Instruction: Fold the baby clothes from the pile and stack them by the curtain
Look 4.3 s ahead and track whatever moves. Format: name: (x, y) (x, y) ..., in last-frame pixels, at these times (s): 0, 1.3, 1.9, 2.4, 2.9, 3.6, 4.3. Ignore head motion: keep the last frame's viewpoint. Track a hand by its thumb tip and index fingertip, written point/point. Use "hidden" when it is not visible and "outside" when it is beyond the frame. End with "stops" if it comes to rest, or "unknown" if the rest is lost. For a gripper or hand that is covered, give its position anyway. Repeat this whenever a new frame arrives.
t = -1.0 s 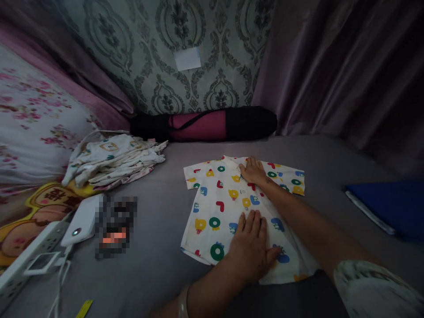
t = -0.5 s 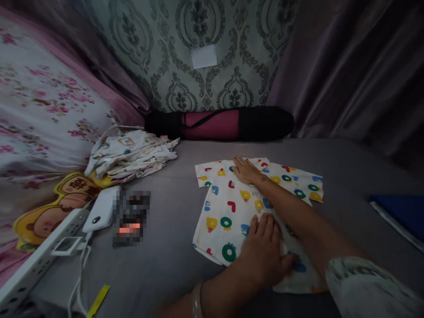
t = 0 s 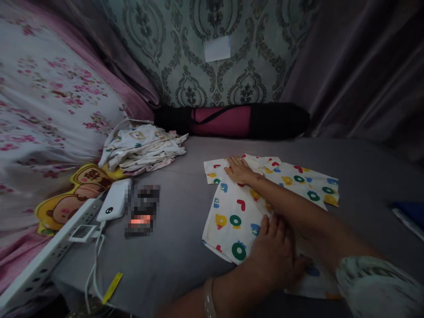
left hand: (314, 261)/(293, 221) (308, 265)/(307, 241) (348, 203)/(334, 197) unknown
right hand: (223, 169)/(226, 160) (328, 207)/(330, 222) (329, 240)/(342, 259) (330, 246)/(346, 261) (335, 254)/(332, 244) (329, 257)/(312, 254) (278, 180)/(279, 171)

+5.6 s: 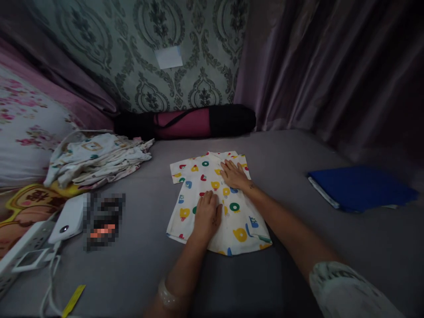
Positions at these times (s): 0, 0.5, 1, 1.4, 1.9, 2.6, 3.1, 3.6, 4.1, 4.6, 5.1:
white baby shirt with colorful letters: (216, 200) (216, 200) (216, 200) (216, 200) (216, 200) (216, 200) (217, 199) (214, 199) (219, 200) (227, 200) (227, 201)
left hand: (219, 205)/(218, 196) (220, 205)/(219, 196) (220, 207)/(219, 196) (220, 206)/(218, 197) (218, 206)/(218, 198) (194, 199)/(192, 194) (183, 202)/(180, 202) (181, 201)/(181, 203) (189, 201)/(191, 203) (205, 199)/(205, 199) (202, 200)/(204, 193)
right hand: (222, 170)/(222, 162) (217, 167)/(219, 160) (227, 160)/(231, 154) (231, 164)/(233, 158) (235, 190)/(237, 178) (236, 218)/(235, 202) (179, 174)/(179, 178) unknown

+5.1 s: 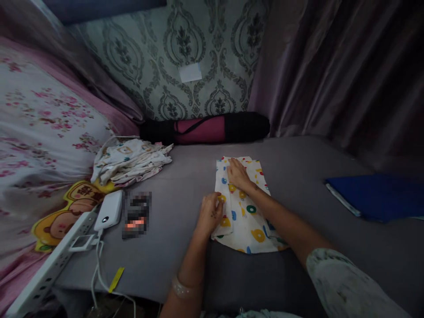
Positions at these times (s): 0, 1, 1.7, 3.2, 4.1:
left hand: (221, 202)/(222, 195) (229, 215)/(226, 200) (224, 206)/(223, 197) (202, 193)/(206, 190) (231, 203)/(226, 192)
right hand: (229, 168)/(229, 160) (220, 166)/(222, 160) (215, 169)/(216, 163) (210, 200)/(213, 186) (241, 192)/(243, 180)

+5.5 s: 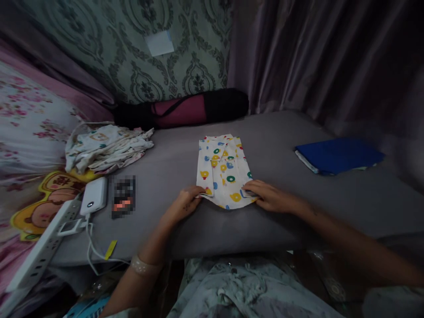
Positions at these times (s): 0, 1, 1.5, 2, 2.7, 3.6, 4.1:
white baby shirt with colorful letters: (224, 171) (223, 162) stops
left hand: (201, 197)/(208, 193) (198, 178)/(193, 176) (220, 179)/(217, 168) (219, 174)/(215, 163) (216, 171)/(210, 163) (211, 174)/(209, 166) (224, 187)/(225, 184)
right hand: (258, 199)/(241, 191) (250, 174)/(252, 171) (223, 186)/(216, 174) (223, 176)/(218, 166) (228, 169)/(226, 159) (235, 168)/(233, 160) (234, 186)/(228, 177)

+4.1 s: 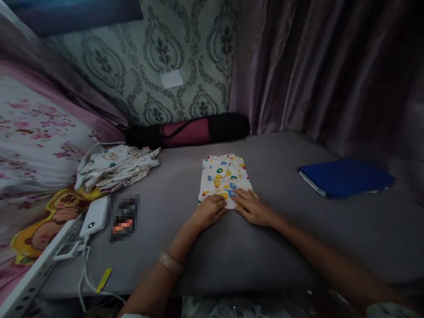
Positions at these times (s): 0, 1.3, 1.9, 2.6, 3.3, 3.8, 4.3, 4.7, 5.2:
left hand: (226, 210)/(227, 206) (201, 208)/(205, 206) (205, 171)/(207, 171) (206, 171)/(204, 173) (205, 169)/(201, 169) (221, 176)/(219, 170) (214, 174)/(207, 169) (216, 174)/(209, 169) (217, 173)/(211, 166)
right hand: (237, 208)/(231, 199) (262, 205)/(252, 204) (244, 166)/(244, 168) (243, 167)/(245, 170) (246, 167)/(246, 167) (223, 177)/(222, 169) (236, 172)/(241, 166) (232, 171)/(237, 165) (230, 171)/(234, 164)

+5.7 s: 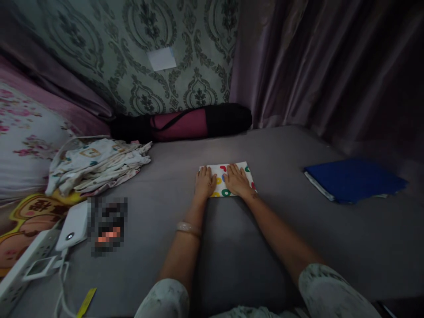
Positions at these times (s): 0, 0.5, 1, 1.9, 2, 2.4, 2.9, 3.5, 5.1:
left hand: (215, 175)/(209, 168) (201, 173)/(203, 167) (195, 171)/(200, 167) (186, 171)/(190, 166) (186, 171)/(190, 166) (190, 170)/(195, 166) (196, 170)/(201, 166) (201, 172)/(205, 168) (214, 167)/(214, 164)
right hand: (225, 175)/(228, 166) (216, 177)/(220, 167) (208, 176)/(213, 166) (197, 183)/(198, 170) (197, 184)/(198, 170) (201, 178)/(205, 168) (213, 176)/(217, 167) (218, 177)/(223, 167) (240, 171)/(234, 154)

